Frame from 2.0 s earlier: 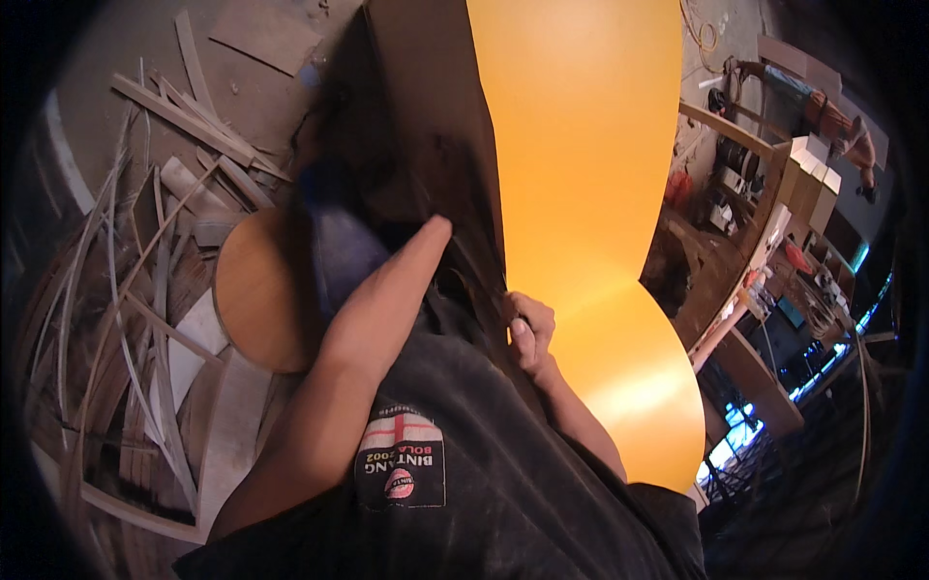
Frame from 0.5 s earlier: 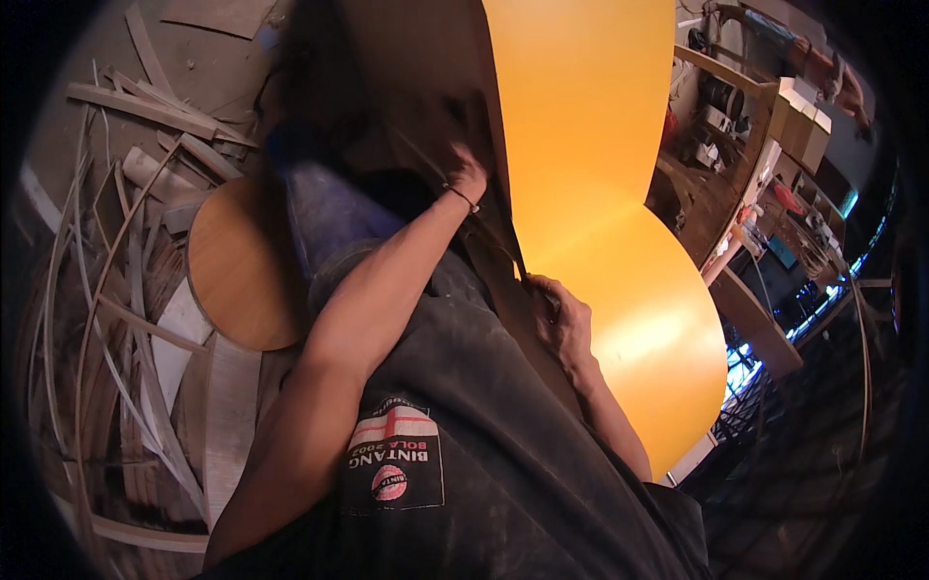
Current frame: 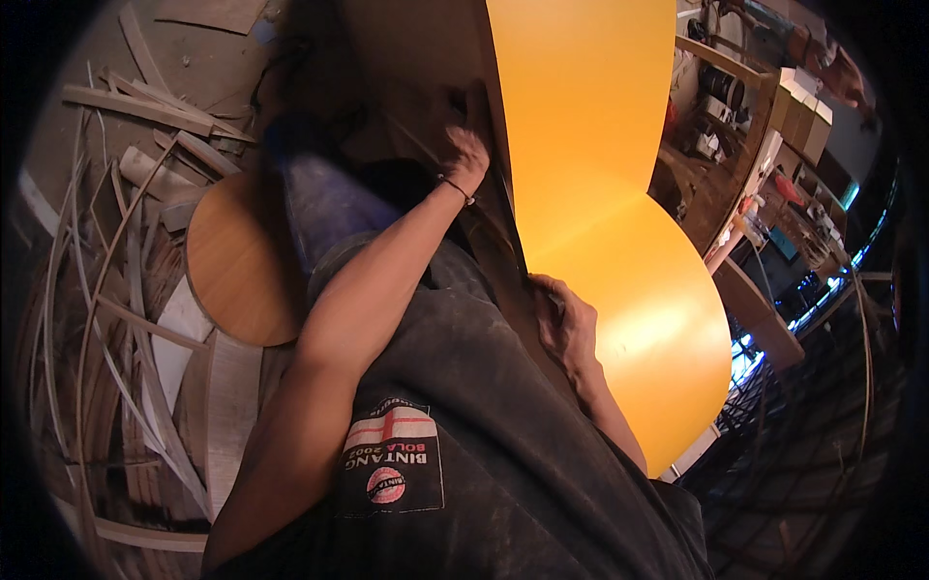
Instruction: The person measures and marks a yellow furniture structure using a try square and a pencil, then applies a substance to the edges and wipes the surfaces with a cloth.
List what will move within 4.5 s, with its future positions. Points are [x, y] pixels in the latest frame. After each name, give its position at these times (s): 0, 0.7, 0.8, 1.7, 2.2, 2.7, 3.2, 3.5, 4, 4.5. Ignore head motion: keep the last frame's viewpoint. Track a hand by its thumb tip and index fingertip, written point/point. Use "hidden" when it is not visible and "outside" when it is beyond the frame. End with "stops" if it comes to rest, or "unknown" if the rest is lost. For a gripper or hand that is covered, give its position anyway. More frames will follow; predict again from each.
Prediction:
metal try square with red and black handle: [520, 254] [535, 295] stops
left hand: [473, 90]/[456, 96] [512, 240]/[481, 217] [511, 246]/[481, 225] [514, 233]/[489, 241] [515, 236]/[487, 242] [517, 235]/[494, 250] [515, 237]/[494, 255] [514, 236]/[492, 253] [519, 244]/[499, 260] [514, 240]/[496, 259]
right hand: [539, 297]/[536, 278] [550, 345]/[551, 322] [549, 343]/[551, 319] [546, 331]/[545, 308] stops

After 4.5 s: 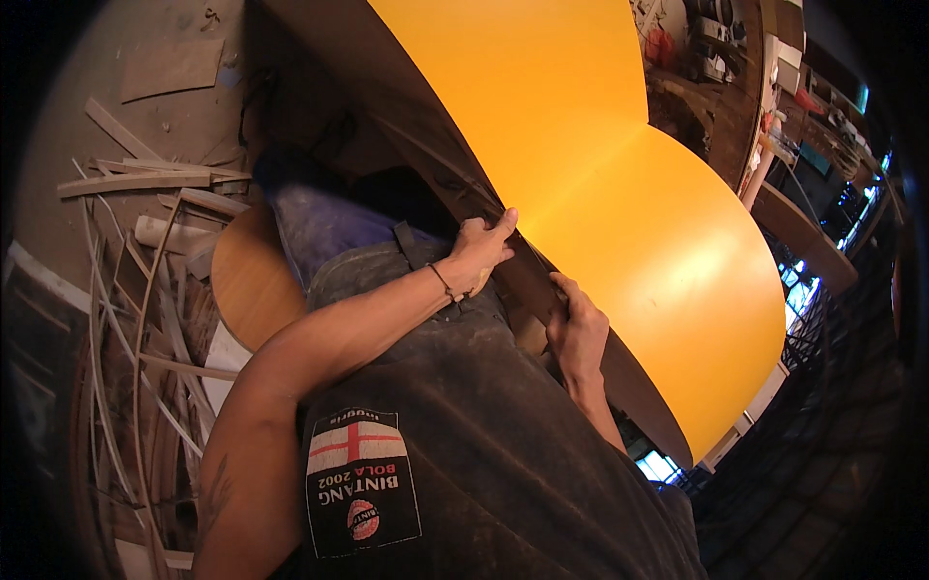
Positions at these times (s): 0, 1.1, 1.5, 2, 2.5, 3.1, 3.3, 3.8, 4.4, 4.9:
metal try square with red and black handle: [539, 257] [532, 217] [580, 175] [599, 114] [860, 126] [669, 51] [381, 128] [441, 21] outside outside
thin strip of yellow laminate offcut: [473, 290] [450, 284] [308, 187] [167, 92] stops
left hand: [510, 206]/[501, 231] [513, 221]/[503, 232] [324, 145]/[321, 162] [241, 77]/[215, 71] [440, 59]/[377, 25] [199, 113]/[172, 123] [329, 91]/[201, 57] [402, 49]/[399, 38] [457, 60]/[402, 29] [444, 42]/[383, 6]
right hand: [562, 297]/[558, 275] [580, 321]/[581, 298] [595, 310]/[600, 291] [621, 262]/[626, 238] [845, 302]/[842, 191] [748, 397]/[732, 256] [629, 303]/[486, 164] [523, 40]/[502, 35] outside outside

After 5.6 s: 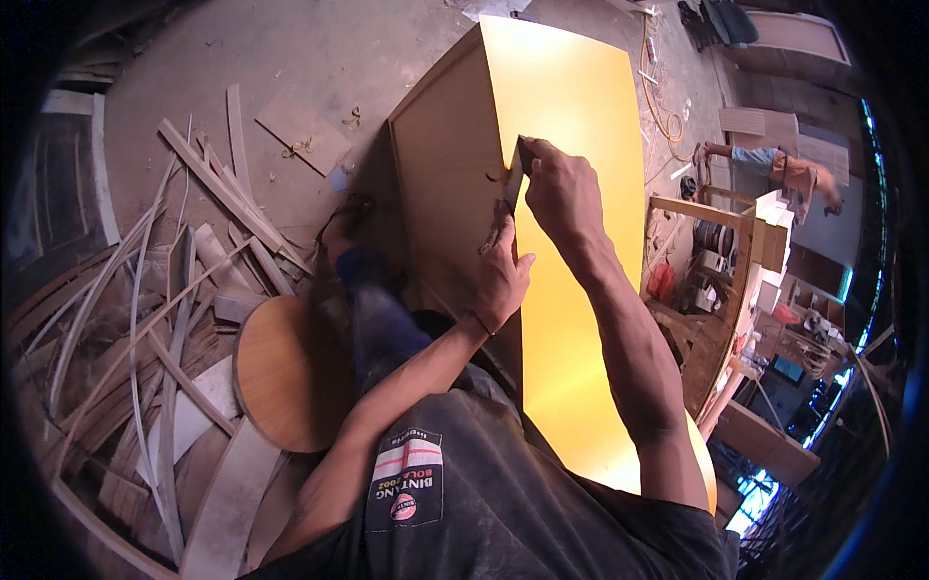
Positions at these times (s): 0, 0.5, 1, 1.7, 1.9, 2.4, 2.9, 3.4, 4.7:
metal try square with red and black handle: [515, 174] [512, 147] [508, 113] [498, 80] [503, 67] [499, 52] [489, 50] [648, 139] [770, 167]
left hand: [533, 252]/[506, 209] [529, 226]/[504, 185] [526, 196]/[502, 155] [518, 163]/[496, 120] [517, 150]/[495, 108] [515, 132]/[493, 88] [517, 129]/[496, 93] [489, 46]/[481, 21] outside
right hand: [530, 159]/[530, 155] [534, 126]/[523, 115] [527, 94]/[529, 98] [513, 56]/[513, 55] [517, 47]/[518, 46] [517, 27]/[511, 20] [501, 19]/[500, 24] [748, 156]/[737, 137] [783, 195]/[772, 174]

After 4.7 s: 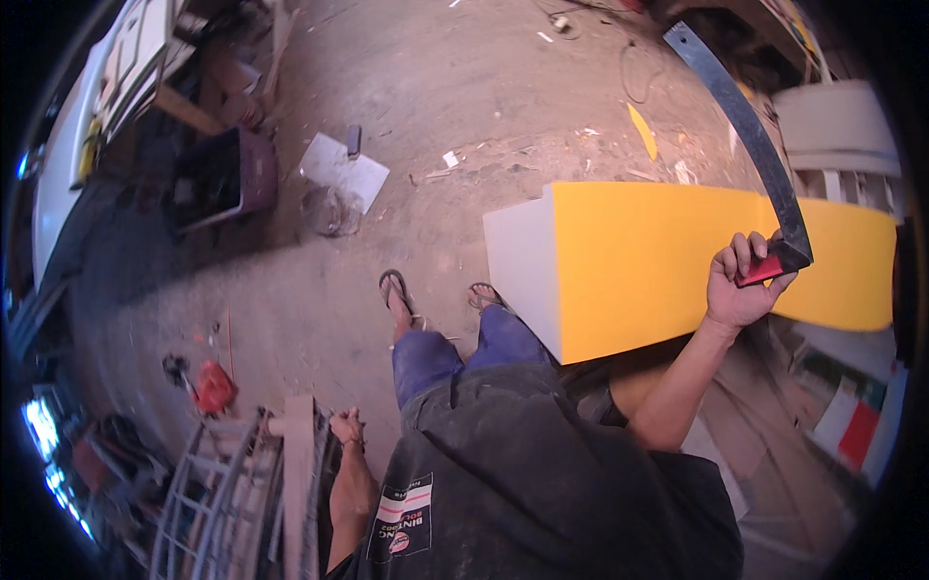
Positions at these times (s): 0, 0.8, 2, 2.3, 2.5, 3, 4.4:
metal try square with red and black handle: [758, 149] [774, 313] [698, 308] [729, 225] [738, 193] [769, 206] [793, 169]
left hand: [353, 402]/[352, 409] [313, 188]/[304, 205] [663, 204]/[650, 208] [694, 201]/[672, 202] [696, 204]/[680, 200] [719, 214]/[713, 209] [731, 206]/[726, 203]
right hand: [797, 278]/[779, 227] [787, 329]/[798, 291] [709, 365]/[709, 389] [751, 271]/[758, 285] [747, 224]/[757, 230] [814, 220]/[788, 232] [804, 195]/[810, 204]

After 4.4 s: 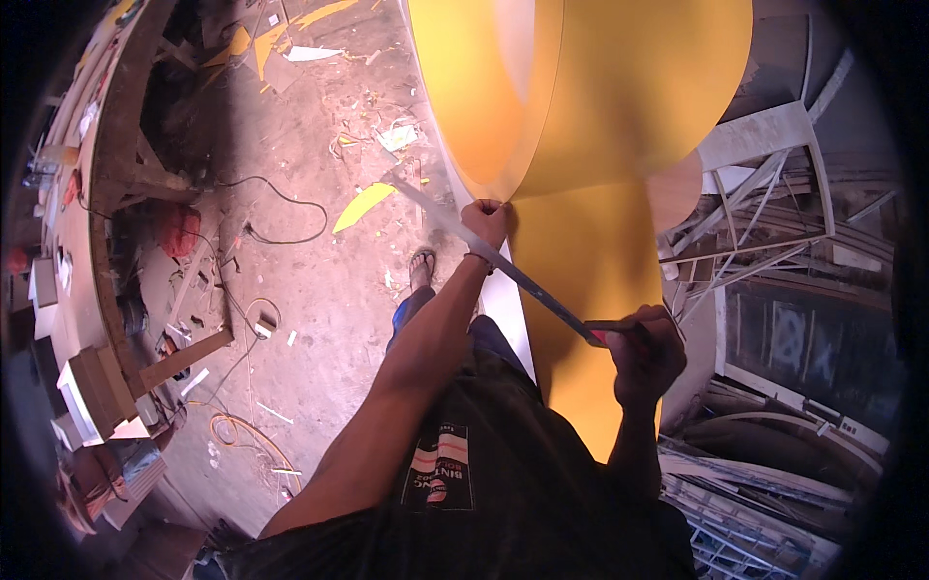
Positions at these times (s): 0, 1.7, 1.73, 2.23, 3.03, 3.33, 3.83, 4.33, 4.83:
metal try square with red and black handle: [523, 280] [507, 212] [507, 209] [510, 212] [573, 203] [569, 222] [568, 223] [515, 214] [518, 220]
left hand: [504, 205]/[501, 211] [482, 139]/[513, 153] [480, 137]/[514, 151] [470, 138]/[513, 155] [510, 217]/[501, 215] [506, 218]/[499, 223] [447, 236]/[449, 240] [474, 162]/[472, 161] [484, 147]/[512, 171]
right hand: [602, 333]/[622, 331] [533, 230]/[528, 247] [533, 228]/[529, 246] [543, 237]/[537, 255] [628, 393]/[630, 348] [640, 416]/[621, 370] [644, 409]/[624, 367] [555, 226]/[546, 246] [549, 228]/[541, 245]

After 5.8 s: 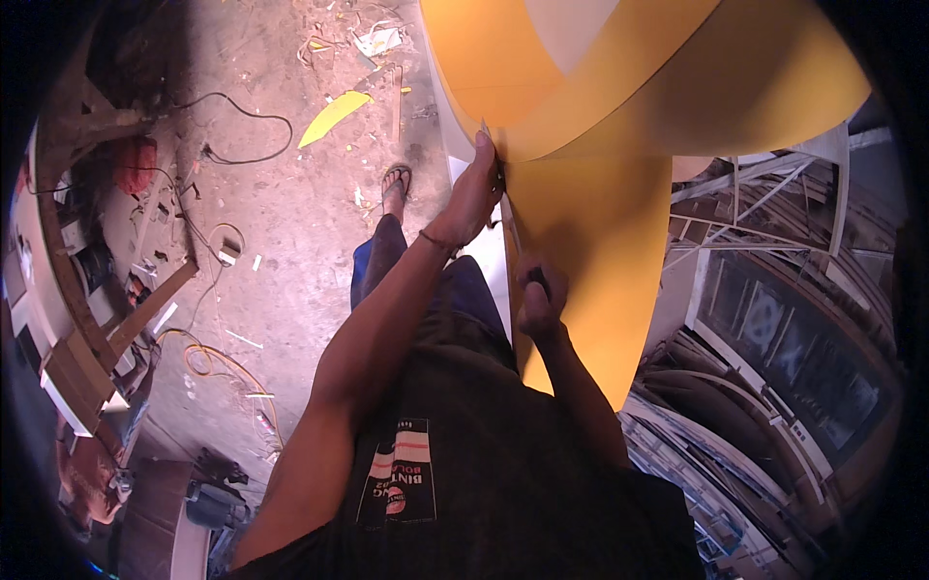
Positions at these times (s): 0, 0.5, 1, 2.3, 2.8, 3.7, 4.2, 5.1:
metal try square with red and black handle: [509, 225] [513, 253] [513, 288] [517, 364] [521, 381] [515, 384] [522, 412] [522, 427]
left hand: [484, 131]/[517, 144] [489, 169]/[533, 180] [500, 214]/[529, 217] [509, 306]/[535, 296] [507, 330]/[534, 320] [500, 356]/[531, 324] [503, 384]/[537, 355] [514, 412]/[536, 393]
right hand: [532, 288]/[527, 287] [536, 300]/[529, 302] [530, 330]/[525, 331] [525, 405]/[524, 395] [541, 402]/[533, 405] [534, 397]/[532, 404] [541, 417]/[536, 424] [536, 436]/[532, 443]

